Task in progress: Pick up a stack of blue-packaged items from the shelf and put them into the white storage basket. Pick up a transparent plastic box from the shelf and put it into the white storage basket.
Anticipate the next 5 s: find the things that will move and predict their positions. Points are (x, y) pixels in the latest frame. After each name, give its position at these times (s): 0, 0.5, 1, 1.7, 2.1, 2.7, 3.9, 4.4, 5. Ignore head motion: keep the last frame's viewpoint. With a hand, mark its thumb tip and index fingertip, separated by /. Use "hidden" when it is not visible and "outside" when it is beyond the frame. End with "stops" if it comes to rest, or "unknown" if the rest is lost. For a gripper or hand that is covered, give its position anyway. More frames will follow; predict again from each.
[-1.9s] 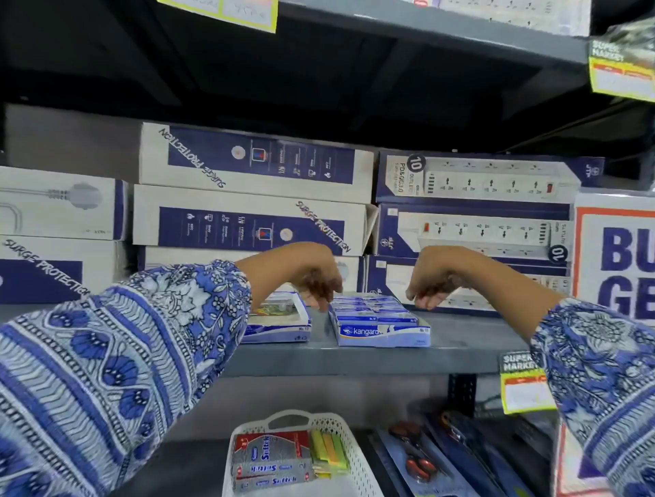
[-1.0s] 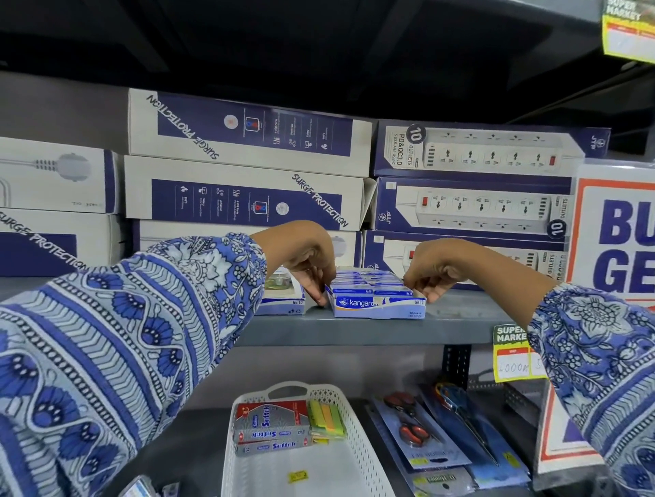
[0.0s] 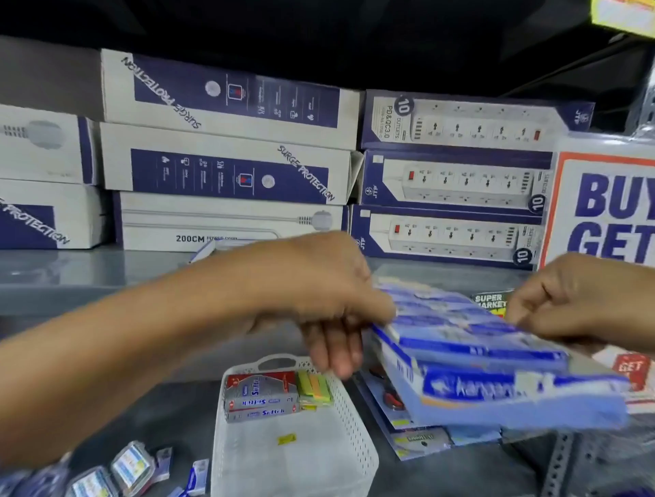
blue carton of Kangaro staple packs: (481, 354) (356, 441) (323, 438) (324, 450) (324, 452) (323, 452) (330, 445) stops
open blue cardboard tray with a clear plastic box: (227, 247) (227, 247) (227, 247) (227, 247) (227, 247) (227, 247) (246, 262) (254, 257) (248, 470)
left hand: (386, 328)/(368, 340) (298, 442)/(303, 455) (283, 442)/(288, 452) (291, 454)/(299, 462) (290, 457)/(295, 464) (323, 475)/(305, 431) (205, 241)/(190, 255) (201, 241)/(189, 250) (197, 453)/(163, 457)
right hand: (517, 350)/(536, 376) (405, 432)/(403, 446) (354, 424)/(358, 437) (353, 428)/(350, 419) (351, 430)/(347, 419) (347, 447)/(334, 415) (279, 247)/(290, 251) (290, 247)/(295, 247) (299, 447)/(300, 421)

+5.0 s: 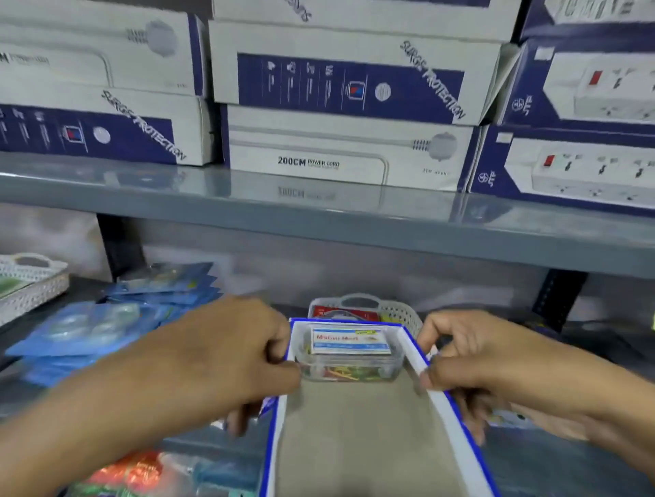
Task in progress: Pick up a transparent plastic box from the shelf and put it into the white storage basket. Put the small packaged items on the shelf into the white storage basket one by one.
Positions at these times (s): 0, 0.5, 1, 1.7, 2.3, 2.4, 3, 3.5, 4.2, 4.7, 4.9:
open blue cardboard tray with a clear plastic box: (363, 410) (355, 387) (349, 395) stops
small blue staple pack: (263, 405) (263, 405) (263, 405) (263, 405) (263, 405) (263, 405) (263, 405) (259, 410) (271, 373) (410, 391) (407, 414)
left hand: (308, 378)/(275, 373) (319, 365)/(312, 342) (323, 374)/(313, 352) (319, 383)/(308, 361) (313, 354)/(302, 340) (289, 352)/(278, 338) (192, 394)/(176, 371) (196, 388)/(188, 364) stops
right hand: (412, 398)/(415, 371) (384, 371)/(385, 373) (372, 386)/(374, 379) (378, 384)/(376, 375) (349, 362)/(350, 355) (336, 349)/(333, 342) (266, 387)/(258, 377) (276, 404)/(265, 393) (281, 376)/(276, 362) (419, 405)/(412, 391) (419, 429)/(412, 410)

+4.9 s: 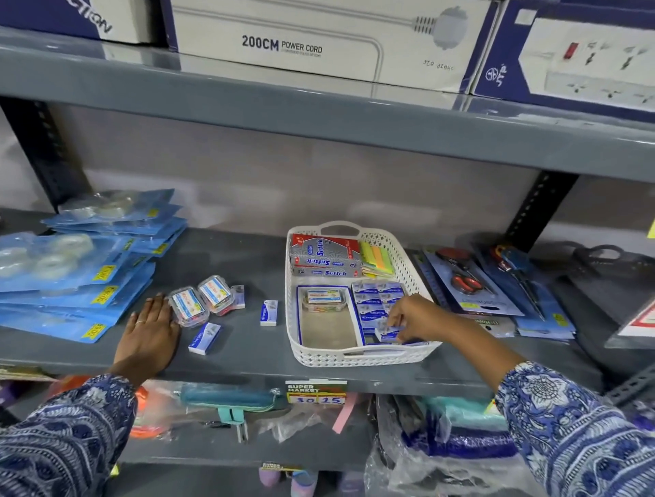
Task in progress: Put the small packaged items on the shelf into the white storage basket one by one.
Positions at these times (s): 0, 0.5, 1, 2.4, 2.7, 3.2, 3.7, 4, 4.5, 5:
small blue staple pack: (388, 330) (377, 338) (376, 338) (376, 338) (376, 338) (376, 338) hidden hidden hidden hidden
small blue staple pack: (205, 338) (205, 338) (205, 338) (205, 338) (206, 344) (331, 290) (382, 330) (379, 334) (374, 335) hidden
right hand: (398, 342)/(392, 326) (394, 341)/(387, 335) (395, 342)/(397, 335) (217, 330)/(196, 324) (219, 334)/(207, 323) (335, 298)/(335, 288) (385, 334)/(383, 325) (382, 340)/(380, 327) (383, 336)/(377, 333) (273, 283)/(272, 280)

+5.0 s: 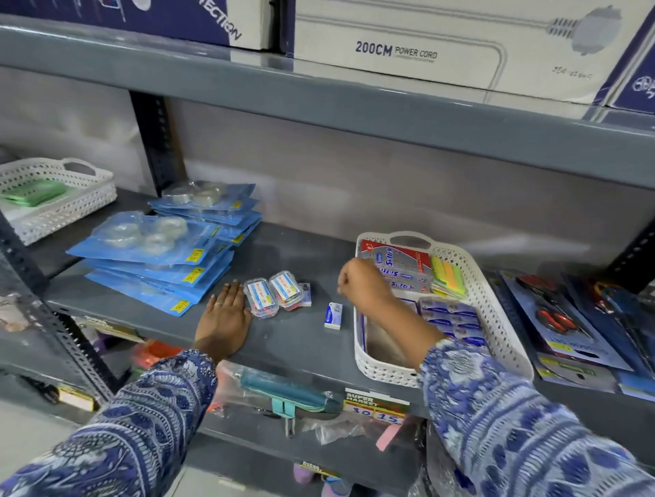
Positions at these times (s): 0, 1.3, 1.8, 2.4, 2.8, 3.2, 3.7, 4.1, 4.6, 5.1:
small blue staple pack: (334, 316) (464, 323) (478, 365) (482, 368) (482, 368) (482, 368) (482, 368) (482, 368) (482, 368) hidden
small blue staple pack: (305, 294) (305, 294) (305, 294) (305, 294) (305, 294) (306, 295) (308, 296) (327, 269) (479, 317) (476, 362)
right hand: (343, 288)/(341, 284) (470, 338)/(460, 321) (488, 377)/(476, 361) (463, 348)/(457, 341) (325, 294)/(318, 282) (311, 307)/(307, 286) (309, 309)/(307, 288) (337, 280)/(330, 267) (485, 342)/(464, 316) (490, 371)/(467, 355)

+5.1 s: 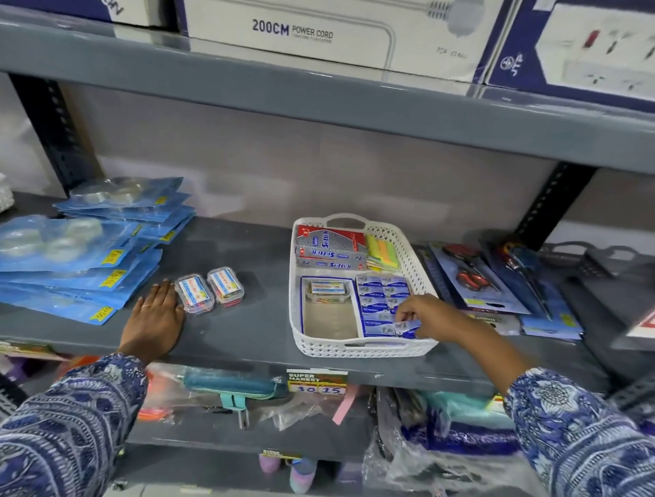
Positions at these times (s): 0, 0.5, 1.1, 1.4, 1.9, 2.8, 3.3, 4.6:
clear plastic box of pins: (225, 285) (225, 285) (225, 285) (224, 284) (226, 283) (328, 298) (324, 307) (317, 299)
right hand: (419, 332)/(399, 321) (420, 329)/(406, 322) (309, 262)/(305, 261) (229, 288)/(229, 270) (224, 299)/(230, 275) (344, 316)/(325, 292) (332, 316)/(318, 296) (191, 304)/(198, 282)

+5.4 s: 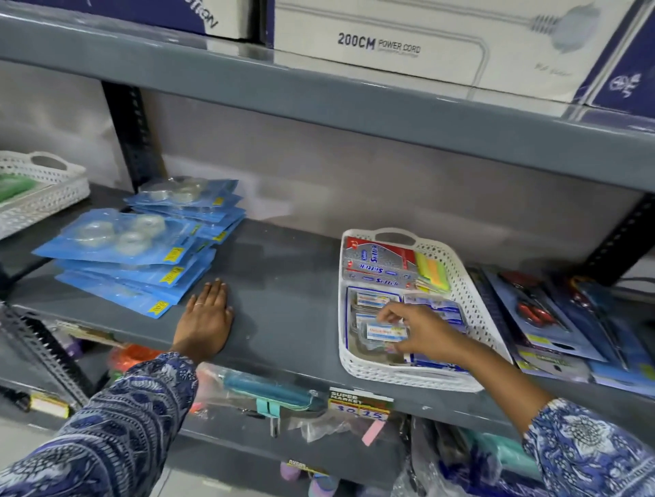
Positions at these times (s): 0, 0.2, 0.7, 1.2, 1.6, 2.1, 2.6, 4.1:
open blue cardboard tray with a clear plastic box: (375, 326) (375, 326) (375, 326) (375, 326) (375, 326) (373, 323) (373, 311) (374, 312)
clear plastic box of pins: (385, 334) (385, 346) (381, 347) (393, 357) stops
right hand: (387, 352)/(377, 327) (386, 360)/(374, 336) (384, 361)/(367, 337) (398, 324)/(384, 311) (405, 342)/(398, 328) (389, 357)/(385, 355) (383, 345)/(381, 336) (435, 347)/(438, 341)

